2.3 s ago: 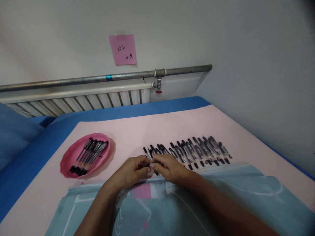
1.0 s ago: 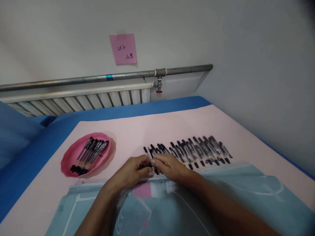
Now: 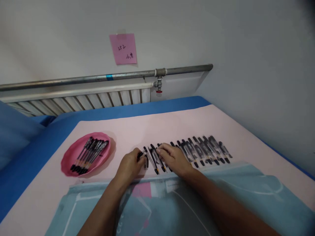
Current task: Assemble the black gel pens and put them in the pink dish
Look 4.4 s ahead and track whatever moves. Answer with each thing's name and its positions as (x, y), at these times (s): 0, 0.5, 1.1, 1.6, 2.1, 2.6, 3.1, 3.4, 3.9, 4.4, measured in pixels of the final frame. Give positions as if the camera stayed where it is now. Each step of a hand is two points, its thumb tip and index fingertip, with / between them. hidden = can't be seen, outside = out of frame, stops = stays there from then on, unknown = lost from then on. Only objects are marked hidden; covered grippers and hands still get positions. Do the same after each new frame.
black gel pen: (139, 157) (139, 158) (145, 161) (146, 162) (139, 157) (90, 144) hidden hidden hidden hidden
clear and black pen cap: (147, 162) (147, 162) (158, 151) (155, 155) (148, 152) hidden hidden hidden hidden hidden
black gel pen: (151, 160) (151, 160) (151, 160) (151, 160) (151, 160) (151, 160) (151, 160) (151, 160) (144, 157) (141, 154)
left hand: (144, 156)/(143, 156) (146, 159)/(143, 162) (152, 160)/(149, 166) (153, 162)/(151, 164) (147, 154)/(149, 153) (92, 141)/(94, 139) (99, 141)/(95, 140) (141, 152)/(141, 155) (145, 156)/(143, 157) (143, 152)/(141, 154)
right hand: (158, 149)/(159, 156) (155, 154)/(153, 156) (161, 145)/(158, 146) (156, 152)/(153, 153) (152, 155)/(148, 148) (152, 157)/(148, 156) (157, 153)/(154, 155) (157, 161)/(158, 164) (157, 165)/(156, 166) (159, 170)/(153, 167)

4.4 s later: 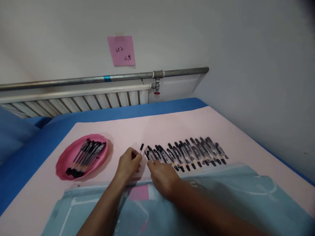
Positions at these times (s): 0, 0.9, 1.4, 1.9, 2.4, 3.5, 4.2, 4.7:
black gel pen: (138, 156) (138, 157) (140, 159) (140, 160) (139, 159) (135, 158) (138, 164) (139, 166)
thin black ink refill: (147, 158) (167, 142) (170, 140) (158, 146) (151, 150) (145, 152) (148, 159) hidden
left hand: (140, 154)/(139, 156) (145, 154)/(147, 156) (148, 157)/(151, 160) (148, 158)/(150, 160) (146, 157)/(147, 160) (142, 154)/(144, 156) (146, 162)/(148, 165) (147, 165)/(149, 169)
right hand: (157, 172)/(151, 169) (161, 147)/(162, 147) (164, 144)/(167, 144) (156, 151)/(154, 149) (161, 149)/(156, 142) (156, 154)/(154, 153) (156, 157)/(153, 155) (155, 163)/(153, 161)

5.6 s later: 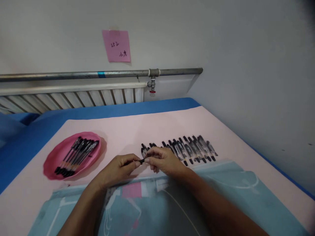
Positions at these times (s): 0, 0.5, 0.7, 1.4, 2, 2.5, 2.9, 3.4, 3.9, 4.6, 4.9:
black gel pen: (132, 163) (131, 164) (132, 164) (133, 165) (132, 164) (124, 153) (124, 154) (127, 155) (133, 160) (77, 145) (76, 148)
small pen tip cone: (145, 160) (143, 162) (144, 161) (144, 162) (144, 162) (134, 145) (136, 145) (138, 148) hidden hidden hidden
clear and black pen cap: (143, 152) (143, 152) (143, 152) (143, 152) (143, 152) (143, 152) (138, 157) (154, 143) (144, 154) hidden hidden
left hand: (140, 163)/(142, 167) (140, 163)/(142, 169) (140, 163)/(141, 169) (141, 166)/(144, 170) (140, 165)/(141, 170) (130, 150)/(130, 155) (131, 151)/(131, 156) (133, 154)/(134, 158) (141, 161)/(143, 161) (80, 144)/(78, 145) (80, 147)/(77, 150)
right hand: (146, 160)/(146, 159) (145, 161)/(147, 163) (146, 161)/(146, 163) (146, 161)/(151, 169) (145, 163)/(147, 165) (151, 150)/(149, 152) (142, 160)/(141, 160) (150, 146)/(151, 145) (142, 156)/(141, 158) (142, 158)/(141, 161) (153, 146)/(151, 149)

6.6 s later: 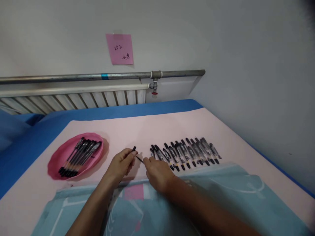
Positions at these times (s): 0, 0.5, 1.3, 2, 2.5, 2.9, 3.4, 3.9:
black gel pen: (129, 157) (135, 161) (136, 163) (133, 161) (136, 166) (136, 166) (136, 167) (135, 169)
thin black ink refill: (141, 161) (162, 142) (163, 143) (144, 153) (146, 160) (147, 162) (145, 165) hidden
small pen tip cone: hidden (156, 168) (156, 168) (154, 159) (153, 154) (152, 159) (149, 163) (147, 167)
left hand: (138, 151)/(136, 157) (144, 158)/(146, 164) (145, 160)/(144, 169) (143, 156)/(144, 162) (145, 162)/(144, 171) (145, 164)/(142, 173) (144, 167)/(139, 175) (144, 168)/(139, 179)
right hand: (151, 169)/(146, 165) (158, 145)/(159, 146) (158, 146)/(159, 147) (157, 167)/(153, 167) (156, 157)/(153, 156) (156, 162)/(150, 159) (155, 165)/(149, 164) (152, 166)/(147, 167)

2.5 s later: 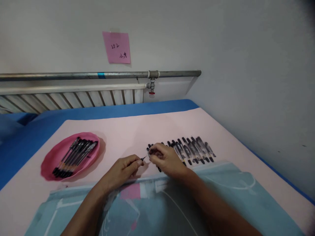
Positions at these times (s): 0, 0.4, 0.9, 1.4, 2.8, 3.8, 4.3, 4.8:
small pen tip cone: (150, 153) (148, 158) (146, 162) (143, 166) hidden (143, 166) (139, 156) (141, 157)
left hand: (142, 160)/(141, 169) (142, 163)/(139, 172) (141, 166)/(136, 174) (140, 167)/(136, 178) (144, 171)/(142, 176) (145, 171)/(140, 177) (138, 160)/(140, 163) (139, 161)/(140, 165)
right hand: (153, 156)/(150, 155) (153, 161)/(146, 158) (151, 164)/(145, 163) (148, 165)/(143, 166) (145, 164)/(148, 170) (145, 166)/(146, 168) (155, 147)/(152, 148) (149, 158)/(144, 150)

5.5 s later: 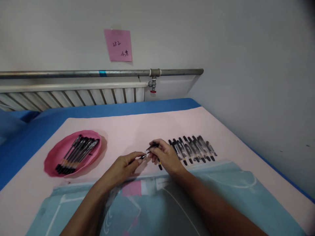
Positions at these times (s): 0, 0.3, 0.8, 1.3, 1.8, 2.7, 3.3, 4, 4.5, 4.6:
black gel pen: (135, 160) (135, 160) (135, 160) (136, 160) (136, 160) (136, 160) (135, 160) (97, 141) (77, 145) hidden
clear and black pen cap: (153, 147) (153, 148) (154, 148) (153, 150) (151, 150) (146, 153) (145, 156) (105, 134) hidden hidden
black gel pen: (157, 159) (157, 159) (157, 159) (157, 159) (157, 159) (157, 159) (157, 159) (157, 159) (153, 149) (152, 151)
left hand: (142, 160)/(146, 156) (142, 160)/(147, 156) (142, 160)/(147, 156) (143, 160)/(148, 156) (142, 160)/(147, 155) (144, 160)/(145, 159) (143, 160)/(145, 161) (102, 140)/(102, 134) (89, 146)/(86, 147) (92, 143)/(87, 143)
right hand: (151, 148)/(149, 144) (153, 149)/(150, 145) (154, 150)/(150, 145) (155, 151)/(150, 145) (151, 152)/(148, 148) (148, 153)/(144, 149) (146, 158)/(141, 156) (160, 143)/(156, 142) (157, 156)/(155, 158) (156, 160)/(154, 160)

